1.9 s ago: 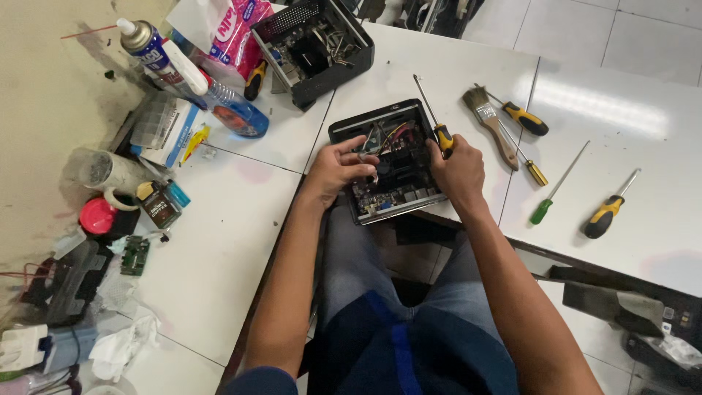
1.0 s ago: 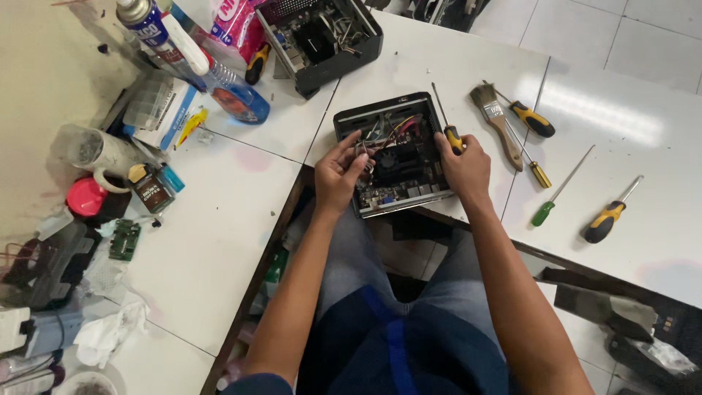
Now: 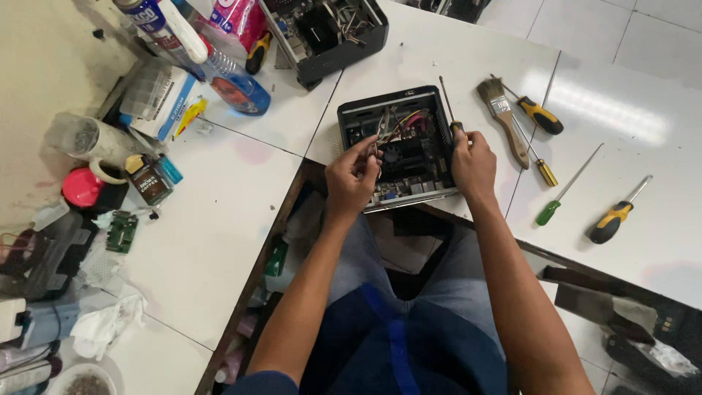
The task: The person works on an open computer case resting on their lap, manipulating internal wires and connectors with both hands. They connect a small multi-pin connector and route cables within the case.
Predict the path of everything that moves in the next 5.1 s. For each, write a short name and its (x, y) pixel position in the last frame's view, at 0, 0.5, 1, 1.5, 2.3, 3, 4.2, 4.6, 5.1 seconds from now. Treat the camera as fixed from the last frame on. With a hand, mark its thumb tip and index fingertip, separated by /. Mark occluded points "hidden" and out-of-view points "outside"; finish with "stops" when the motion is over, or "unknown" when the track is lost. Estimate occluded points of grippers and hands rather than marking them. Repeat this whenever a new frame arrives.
multicolored ribbon cable with connectors: (383, 124) (385, 125) (386, 126) (386, 126) (386, 128) (401, 129) (397, 136) (405, 133) (417, 128)
left hand: (372, 157)/(376, 136) (371, 160)/(377, 137) (372, 161)/(378, 139) (371, 162)/(373, 134) (375, 165)/(374, 133) (376, 159)/(371, 129) (398, 164)/(394, 153) (393, 161)/(389, 142) (390, 167)/(393, 145)
right hand: (459, 131)/(458, 137) (464, 137)/(461, 136) (465, 144)/(471, 131) (464, 147)/(468, 135) (382, 154)/(387, 143) (412, 142)/(409, 142) (398, 179)/(398, 163) (412, 164)/(412, 157) (425, 153)/(420, 148)

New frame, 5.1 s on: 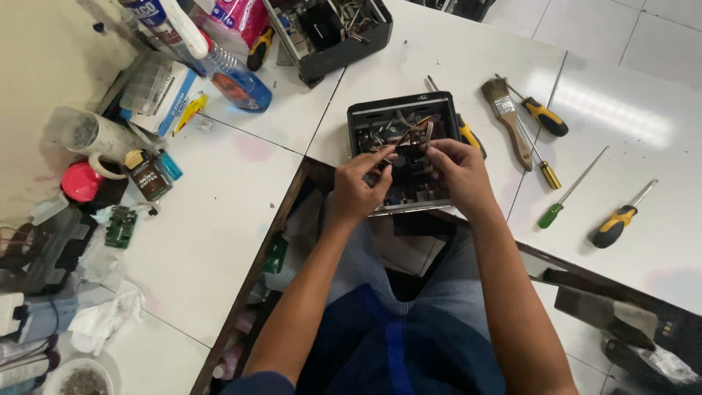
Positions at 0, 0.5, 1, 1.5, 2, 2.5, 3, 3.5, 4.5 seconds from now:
open black mini computer case: (405, 153) (405, 153) (405, 153) (405, 153) (405, 153) (405, 153) (407, 138) (402, 124) (404, 130)
multicolored ribbon cable with connectors: (419, 127) (423, 125) (420, 126) (419, 125) (420, 127) (426, 122) (437, 123) (432, 129) (433, 130)
thin white and green cable with plug: hidden hidden hidden (389, 133) (377, 137) (387, 134) (388, 130) (377, 127) (376, 126)
left hand: (391, 166)/(394, 144) (392, 167)/(395, 137) (403, 171)/(402, 163) (376, 155)/(385, 132) (368, 149)/(379, 127) (377, 157)/(379, 126) (386, 152)/(390, 121) (378, 165)/(378, 131) (374, 160)/(379, 134)
right hand: (427, 152)/(421, 147) (435, 150)/(426, 144) (431, 155)/(424, 147) (429, 157)/(423, 148) (429, 158)/(423, 148) (445, 150)/(439, 146) (457, 140)/(453, 138) (460, 143)/(454, 141) (460, 145)/(457, 147)

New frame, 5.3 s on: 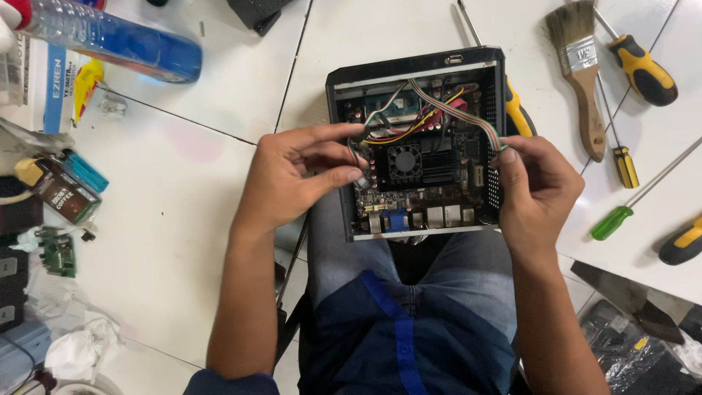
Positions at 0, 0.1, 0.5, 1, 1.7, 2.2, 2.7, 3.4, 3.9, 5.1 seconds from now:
multicolored ribbon cable with connectors: (465, 115) (472, 116) (487, 109) (488, 110) (486, 111) (486, 114) (484, 114) (486, 115) (490, 116) (503, 77)
thin white and green cable with plug: (367, 123) (371, 124) (400, 117) (403, 109) (419, 110) (433, 104) (434, 104) (436, 108) (441, 112) (446, 111)
left hand: (362, 175)/(363, 129) (374, 179)/(376, 135) (425, 181)/(425, 135) (421, 162)/(425, 123) (416, 121)/(435, 73) (430, 115)/(444, 67) (431, 112)/(449, 83) (430, 119)/(453, 84) (436, 123)/(463, 91) (438, 121)/(473, 89)
right hand: (508, 147)/(500, 145) (512, 149)/(509, 145) (520, 148)/(513, 144) (516, 147)/(509, 145) (511, 147)/(503, 144) (512, 146)/(501, 143) (510, 146)/(501, 143) (510, 148)/(501, 143) (510, 147)/(502, 144) (515, 99)/(504, 100)

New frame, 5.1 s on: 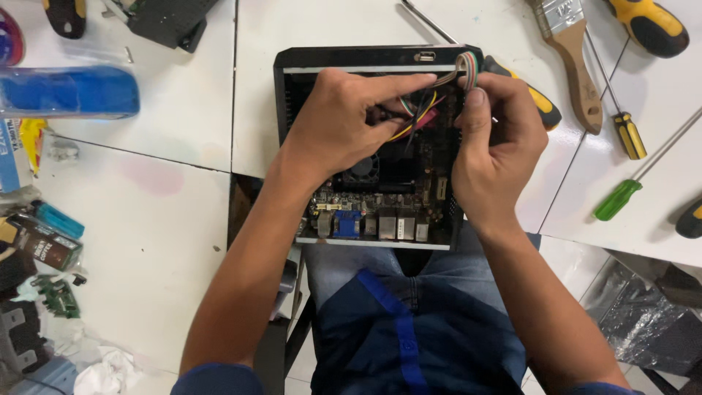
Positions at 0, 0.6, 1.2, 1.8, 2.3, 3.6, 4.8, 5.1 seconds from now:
multicolored ribbon cable with connectors: (463, 63) (469, 65) (468, 64) (470, 97) (474, 134) (456, 147) (441, 172) (444, 164)
left hand: (402, 119)/(432, 79) (414, 121)/(441, 81) (405, 122)/(443, 76) (406, 114)/(423, 71) (481, 159)/(493, 119) (447, 151)/(461, 128) (466, 161)/(467, 136) (470, 147)/(469, 121)
right hand: (479, 89)/(469, 89) (479, 93)/(467, 90) (482, 94)/(470, 94) (523, 127)/(506, 119) (490, 143)/(506, 123) (472, 146)/(486, 125) (480, 136)/(484, 125) (507, 135)/(514, 118)

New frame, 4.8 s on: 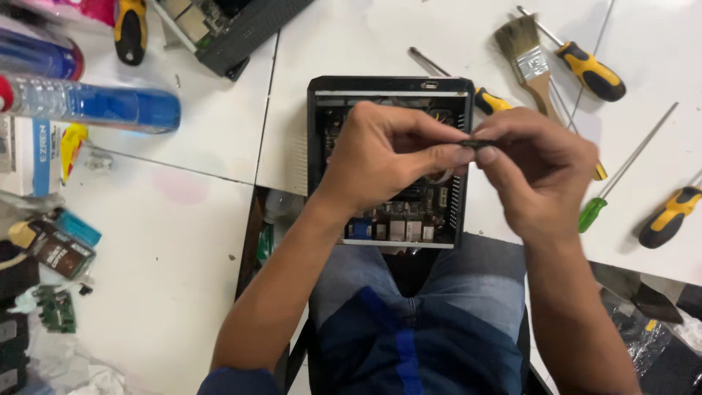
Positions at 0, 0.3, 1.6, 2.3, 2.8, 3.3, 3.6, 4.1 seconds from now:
multicolored ribbon cable with connectors: (450, 171) (451, 166) (463, 138) (469, 142) (464, 144) (476, 140) (479, 141) (482, 126)
left hand: (471, 158)/(470, 141) (473, 148)/(472, 130) (461, 150)/(455, 126) (469, 141)/(469, 99) (466, 154)/(465, 128) (470, 149)/(470, 120) (477, 148)/(477, 127) (479, 131)/(488, 95)
right hand: (478, 145)/(480, 138) (497, 145)/(502, 135) (486, 137)/(490, 130) (470, 146)/(483, 145) (480, 144)/(488, 139) (483, 144)/(502, 131) (484, 146)/(497, 133) (485, 132)/(496, 122)

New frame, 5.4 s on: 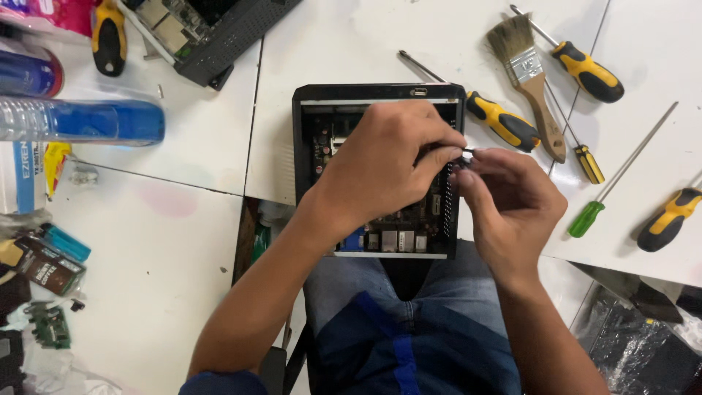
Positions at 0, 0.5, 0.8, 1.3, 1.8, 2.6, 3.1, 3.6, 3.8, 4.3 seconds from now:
multicolored ribbon cable with connectors: (461, 160) (438, 186) (445, 177) (456, 160) (440, 170) (434, 146) (447, 155) (437, 166) (441, 173) (439, 174)
left hand: (459, 149)/(465, 144) (439, 139)/(426, 138) (445, 132)/(438, 142) (436, 145)/(439, 162) (432, 182)/(465, 161) (447, 157)/(453, 135) (446, 165)/(452, 146) (455, 147)/(461, 128) (454, 154)/(461, 140) (455, 151)/(460, 141)
right hand: (460, 170)/(479, 158) (431, 189)/(439, 197) (406, 198)/(406, 203) (477, 158)/(479, 151) (476, 162)/(486, 159) (461, 161)/(470, 147) (467, 153)/(474, 139) (464, 150)/(470, 143) (467, 151)/(477, 141) (470, 144)/(480, 140)

